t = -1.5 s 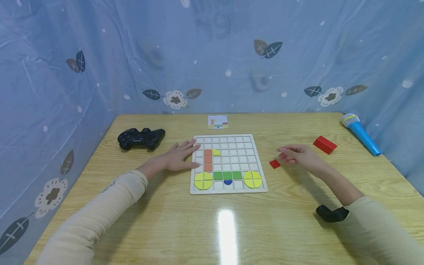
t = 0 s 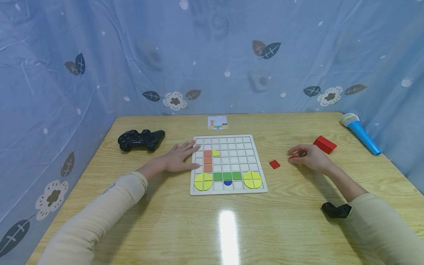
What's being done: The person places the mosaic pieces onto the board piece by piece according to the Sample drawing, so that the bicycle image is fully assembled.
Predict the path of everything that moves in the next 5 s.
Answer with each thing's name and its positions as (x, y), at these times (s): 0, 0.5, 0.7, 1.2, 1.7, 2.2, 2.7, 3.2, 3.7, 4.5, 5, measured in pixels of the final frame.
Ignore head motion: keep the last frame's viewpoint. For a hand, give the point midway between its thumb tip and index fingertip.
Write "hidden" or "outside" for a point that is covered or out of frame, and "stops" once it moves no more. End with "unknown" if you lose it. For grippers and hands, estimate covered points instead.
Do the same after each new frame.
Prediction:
red quarter-circle mosaic piece: (293, 157) (288, 153) (284, 154) (268, 159) (254, 163) (246, 167) stops
right hand: (291, 157) (290, 154) (287, 154) (269, 158) (256, 161) (248, 165) (248, 161) (246, 161) (244, 160) (270, 156) (277, 165)

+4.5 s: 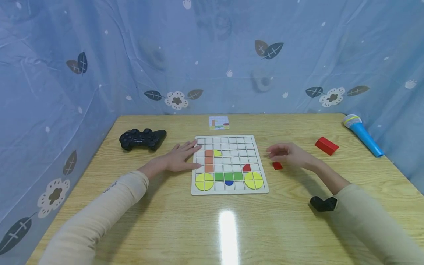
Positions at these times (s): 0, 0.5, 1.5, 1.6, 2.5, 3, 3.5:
red square mosaic piece: (278, 166) (280, 167) (275, 155) (269, 157) (255, 168) stops
right hand: (271, 157) (278, 165) (278, 156) (273, 157) (256, 165) (256, 158) (230, 147)

